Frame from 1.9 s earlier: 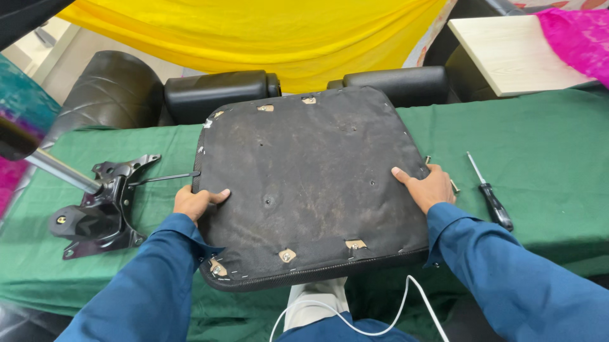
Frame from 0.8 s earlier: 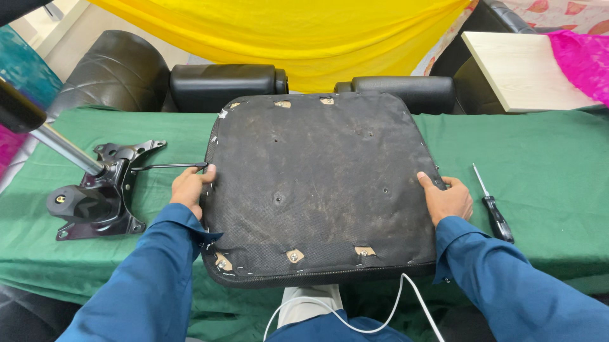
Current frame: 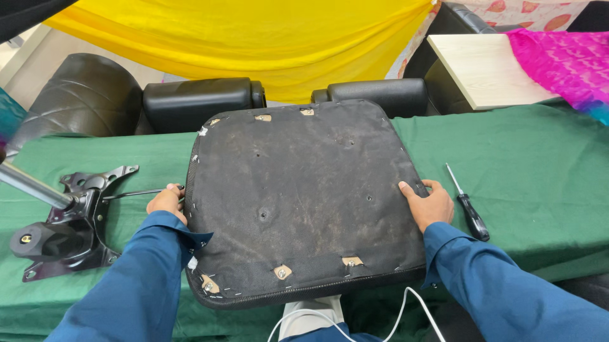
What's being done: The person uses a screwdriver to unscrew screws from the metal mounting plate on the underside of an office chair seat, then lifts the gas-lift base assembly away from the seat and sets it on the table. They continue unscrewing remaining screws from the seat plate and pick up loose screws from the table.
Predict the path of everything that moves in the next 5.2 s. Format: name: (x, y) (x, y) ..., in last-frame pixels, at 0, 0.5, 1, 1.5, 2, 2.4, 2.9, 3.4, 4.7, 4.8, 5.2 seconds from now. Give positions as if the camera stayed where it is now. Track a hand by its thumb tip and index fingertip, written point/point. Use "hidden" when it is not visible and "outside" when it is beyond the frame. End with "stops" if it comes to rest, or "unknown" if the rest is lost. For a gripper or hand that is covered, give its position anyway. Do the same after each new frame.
black-handled screwdriver: (466, 203) (466, 203) (464, 193) (469, 199) (462, 151) (394, 181) (389, 219) (408, 259) (375, 274) (376, 271) (376, 256)
left hand: (173, 183)/(178, 188) (238, 197)/(200, 174) (285, 206)/(249, 176) unknown
right hand: (402, 186)/(424, 184) (412, 189)/(426, 186) (449, 205)/(463, 192) (463, 218)/(476, 200) (466, 161)/(478, 155) (400, 153)/(423, 136) (376, 195)/(400, 160) (393, 230)/(421, 199) (379, 221)/(372, 203) (381, 217)/(376, 200) (379, 212)/(384, 197)

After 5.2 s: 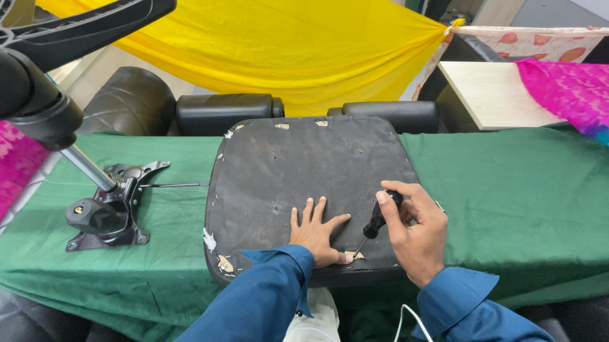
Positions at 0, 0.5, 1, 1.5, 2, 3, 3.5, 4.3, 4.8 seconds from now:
left hand: (350, 264)/(348, 216) (350, 264)/(348, 216) (350, 264)/(347, 217) (350, 263)/(346, 213) (350, 261)/(347, 207) (347, 267)/(342, 204) stops
right hand: (381, 196)/(385, 184) (377, 196)/(381, 182) (396, 203)/(390, 188) (393, 207)/(401, 186) (397, 208)/(402, 191) (386, 204)/(390, 194) (381, 202)/(384, 192) (394, 207)/(399, 186) (394, 201)/(389, 193)

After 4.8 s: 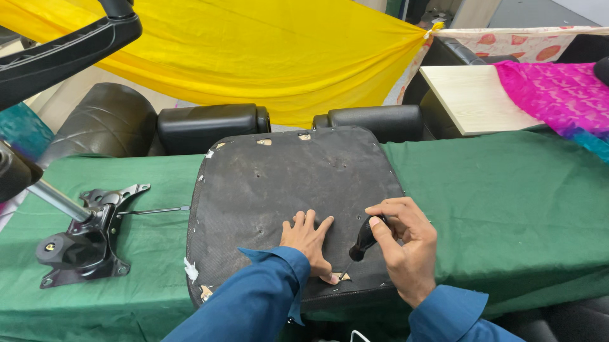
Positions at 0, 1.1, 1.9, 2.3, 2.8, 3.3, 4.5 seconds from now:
left hand: (332, 284)/(329, 216) (336, 286)/(325, 219) (334, 284)/(328, 214) (333, 286)/(329, 214) (333, 285)/(322, 212) (333, 285)/(321, 211) (334, 285)/(315, 217)
right hand: (376, 221)/(370, 214) (364, 225)/(362, 212) (380, 231)/(367, 220) (371, 233)/(373, 212) (361, 228)/(362, 212) (364, 232)/(363, 220) (369, 228)/(370, 212)

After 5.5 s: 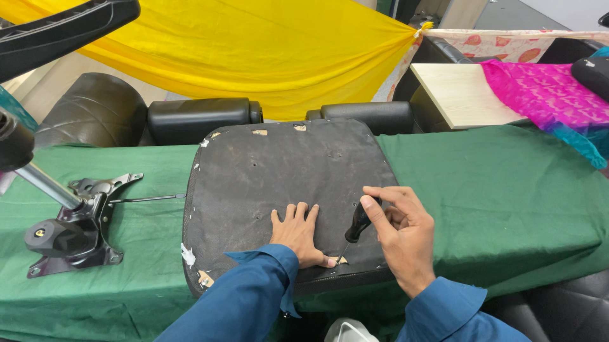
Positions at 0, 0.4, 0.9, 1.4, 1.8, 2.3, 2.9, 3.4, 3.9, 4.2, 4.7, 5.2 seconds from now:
right hand: (367, 204)/(367, 191) (369, 201)/(372, 195) (361, 201)/(362, 194) (369, 200)/(367, 193) (380, 202)/(365, 192) (377, 199)/(376, 180) (376, 203)/(370, 192) (376, 204)/(372, 190) (377, 213)/(375, 195) (373, 208)/(373, 196) (378, 202)/(375, 195) (384, 201)/(370, 193)

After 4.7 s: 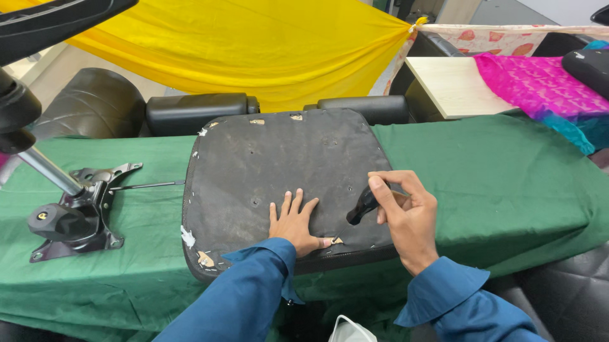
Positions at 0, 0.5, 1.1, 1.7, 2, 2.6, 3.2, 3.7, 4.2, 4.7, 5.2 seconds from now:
black-handled screwdriver: (360, 210) (358, 207) (351, 205) (348, 206) (346, 203) (351, 205) stops
right hand: (374, 182)/(372, 177) (380, 181)/(367, 174) (368, 173)/(360, 170) (360, 175)/(362, 172) (358, 175)/(359, 164) (371, 175)/(364, 167) (365, 176)/(359, 171) (375, 176)/(362, 167) (378, 175)/(362, 167) (359, 175)/(360, 157) (363, 171)/(362, 163)

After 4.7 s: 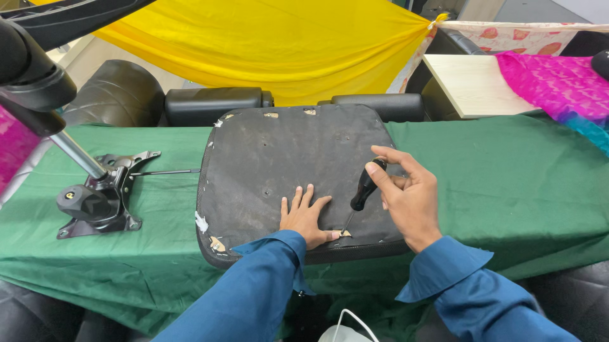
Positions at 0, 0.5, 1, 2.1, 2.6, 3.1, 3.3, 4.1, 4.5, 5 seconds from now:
right hand: (372, 170)/(374, 152) (377, 167)/(376, 159) (370, 169)/(372, 159) (373, 162)/(375, 156) (380, 169)/(380, 164) (381, 169)/(378, 163) (377, 168)/(376, 159) (378, 168)/(373, 158) (370, 164)/(370, 152) (379, 163)/(377, 156)

